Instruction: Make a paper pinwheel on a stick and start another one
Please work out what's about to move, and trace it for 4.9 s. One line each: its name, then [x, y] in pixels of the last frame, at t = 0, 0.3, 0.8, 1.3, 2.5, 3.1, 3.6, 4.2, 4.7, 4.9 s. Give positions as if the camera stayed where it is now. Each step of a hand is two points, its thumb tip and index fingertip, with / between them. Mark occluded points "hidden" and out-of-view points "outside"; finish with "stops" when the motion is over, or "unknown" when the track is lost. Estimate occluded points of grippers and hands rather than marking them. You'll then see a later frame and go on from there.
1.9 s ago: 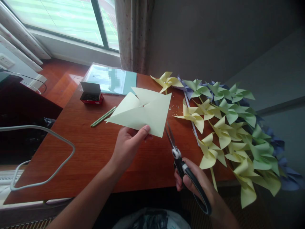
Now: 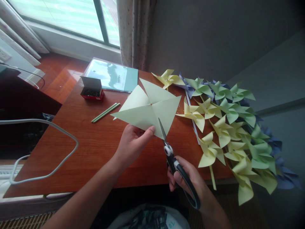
light green paper square: [151, 106] [151, 106] [151, 107] [151, 107] [150, 108] [145, 105] [138, 102] [147, 105] [151, 109] [153, 110]
black and white scissors: [169, 151] [169, 151] [170, 152] [171, 152] [170, 154] [172, 161] [178, 165] [177, 162] [176, 160] [174, 158]
left hand: [158, 128]/[155, 137] [158, 128]/[155, 137] [157, 128]/[156, 137] [158, 128]/[155, 138] [157, 129]/[154, 136] [153, 126]/[152, 133] [147, 124]/[149, 129] [154, 130]/[154, 135] [157, 130]/[159, 133] [159, 131]/[161, 135]
right hand: [173, 173]/[169, 172] [173, 171]/[171, 173] [173, 172]/[172, 174] [172, 174]/[174, 175] [176, 175]/[171, 176] [183, 184]/[177, 183] [191, 189]/[184, 186] [189, 184]/[183, 184] [188, 183]/[181, 182] [185, 179]/[179, 179]

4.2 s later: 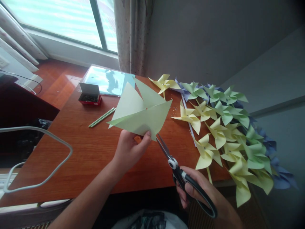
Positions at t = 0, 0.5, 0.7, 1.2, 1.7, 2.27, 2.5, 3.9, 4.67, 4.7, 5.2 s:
light green paper square: [144, 110] [147, 113] [149, 115] [153, 116] stops
black and white scissors: [174, 165] [173, 163] [171, 160] [167, 153] stops
left hand: [150, 133]/[151, 139] [154, 134]/[156, 137] [155, 135]/[157, 138] [156, 136]/[158, 138] [157, 136]/[155, 142] [157, 136]/[156, 139] [157, 136]/[156, 140] [157, 136]/[156, 138] [157, 137]/[156, 137] [157, 137]/[156, 138] [150, 129]/[153, 123]
right hand: [185, 186]/[180, 187] [184, 185]/[178, 185] [181, 181]/[176, 182] [173, 172]/[169, 176] [168, 174]/[167, 172] [169, 172]/[168, 171] [168, 172]/[168, 171] [168, 173]/[169, 171] [164, 175]/[170, 172] [164, 175]/[170, 172] [160, 177]/[168, 173]

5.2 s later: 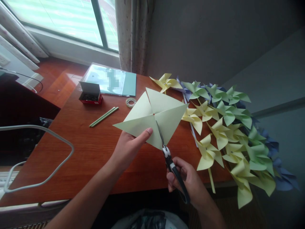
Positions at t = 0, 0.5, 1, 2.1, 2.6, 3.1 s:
light green paper square: [153, 116] [155, 119] [157, 120] stops
left hand: [152, 129]/[155, 123] [156, 132]/[157, 125] [156, 133]/[158, 127] [158, 134]/[160, 129] [159, 134]/[160, 127] [158, 133]/[159, 123]
right hand: [162, 178]/[169, 174] [168, 175]/[169, 174] [170, 173]/[169, 173] [168, 170]/[167, 170] stops

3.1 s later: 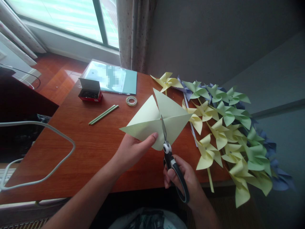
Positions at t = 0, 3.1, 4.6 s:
light green paper square: [159, 120] hidden [156, 135]
black and white scissors: [168, 149] [165, 119] [165, 116]
right hand: [166, 169]/[166, 169] [169, 132]/[171, 124] [177, 124]/[176, 119]

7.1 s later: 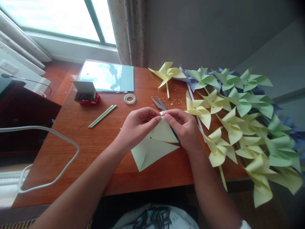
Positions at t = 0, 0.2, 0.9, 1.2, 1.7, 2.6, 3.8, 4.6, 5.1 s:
left hand: [166, 119]/[162, 120] [165, 120]/[163, 121] [165, 120]/[162, 122] [164, 119]/[162, 122] [158, 120]/[161, 123] [158, 121]/[161, 122] [159, 119]/[160, 120] [156, 118]/[158, 119] [159, 116]/[159, 117]
right hand: [165, 116]/[163, 117] [164, 117]/[163, 118] [164, 117]/[163, 118] [164, 117]/[162, 117] [164, 119]/[162, 120] [164, 119]/[162, 120] [164, 118]/[162, 118] [162, 122]/[155, 118] [162, 120]/[158, 115]

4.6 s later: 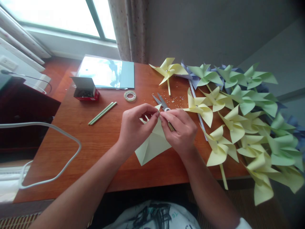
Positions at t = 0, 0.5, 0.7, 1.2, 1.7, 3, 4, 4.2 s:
left hand: [157, 115]/[159, 116] [160, 113]/[160, 114] [159, 113]/[160, 114] [158, 114]/[159, 117] [158, 115]/[159, 118] [159, 114]/[159, 116] [161, 115]/[160, 116] [163, 117]/[161, 117]
right hand: [162, 119]/[156, 115] [163, 117]/[158, 112] [162, 117]/[158, 113] [164, 115]/[160, 115] [163, 117]/[158, 115] [166, 116]/[159, 112] [166, 115]/[163, 115] [165, 116]/[164, 115]

